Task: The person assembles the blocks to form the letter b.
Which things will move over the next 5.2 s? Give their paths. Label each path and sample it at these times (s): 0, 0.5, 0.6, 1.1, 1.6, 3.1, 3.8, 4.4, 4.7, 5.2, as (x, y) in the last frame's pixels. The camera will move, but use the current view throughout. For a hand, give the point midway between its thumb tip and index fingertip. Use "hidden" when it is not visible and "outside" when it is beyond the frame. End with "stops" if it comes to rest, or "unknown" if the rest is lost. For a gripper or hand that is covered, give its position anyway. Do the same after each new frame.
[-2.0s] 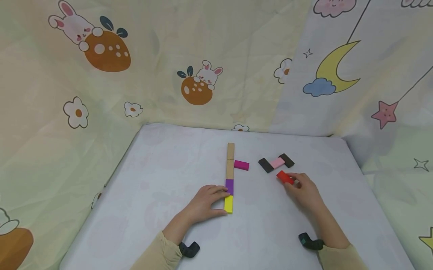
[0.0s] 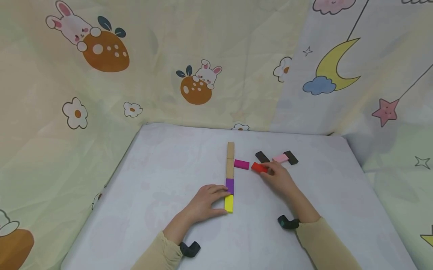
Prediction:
right hand: (263, 170) (260, 171) (260, 171) (260, 171) (264, 167) (268, 162) (267, 160) (266, 159) (267, 159) (269, 161)

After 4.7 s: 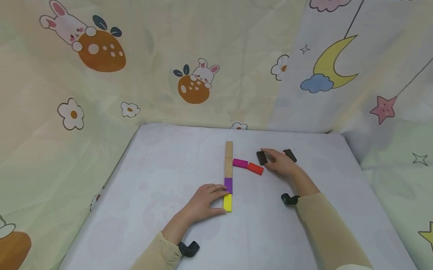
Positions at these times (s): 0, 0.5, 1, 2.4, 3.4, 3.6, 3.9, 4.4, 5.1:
dark brown block: (262, 158) (264, 160) (269, 169) (267, 182) stops
right hand: (265, 158) (268, 160) (271, 170) (269, 183) (269, 180) (276, 173) (285, 163) stops

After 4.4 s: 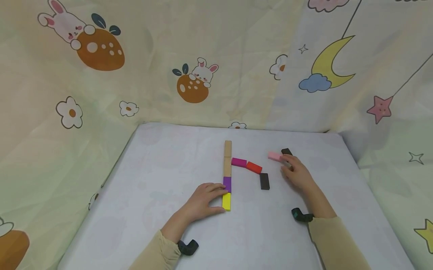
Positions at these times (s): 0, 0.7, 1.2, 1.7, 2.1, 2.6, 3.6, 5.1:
light pink block: (275, 156) (274, 158) (272, 158) (273, 158) (273, 162) (269, 171) (261, 198) (259, 197)
right hand: (283, 162) (282, 163) (276, 159) (276, 159) (276, 163) (273, 174) (265, 200) (262, 200)

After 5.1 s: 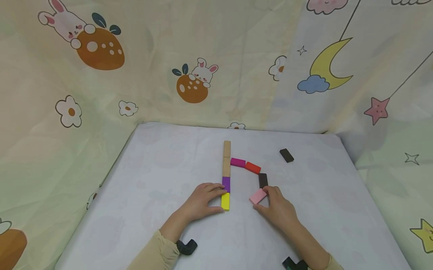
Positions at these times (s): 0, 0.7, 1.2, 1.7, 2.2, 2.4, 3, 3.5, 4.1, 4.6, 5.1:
dark brown block: (287, 155) (287, 155) (287, 155) (287, 155) (283, 155) (283, 155) (282, 155) (281, 156) (279, 157) (278, 158) (272, 167)
right hand: (261, 200) (261, 200) (279, 180) (300, 159) (291, 157) (291, 154) (285, 154) (284, 156) (283, 159) (281, 160) (276, 169)

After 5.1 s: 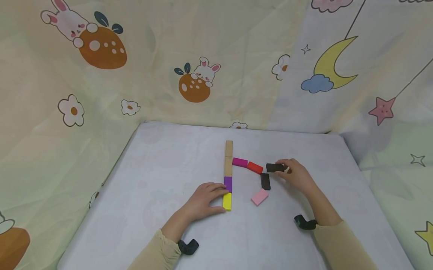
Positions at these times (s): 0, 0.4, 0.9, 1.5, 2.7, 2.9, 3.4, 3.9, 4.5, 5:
dark brown block: (275, 167) (268, 178) (253, 193) (243, 200) stops
right hand: (278, 169) (270, 181) (256, 196) (245, 203) (245, 204) (245, 204) (245, 203) (245, 203) (259, 191) (249, 204)

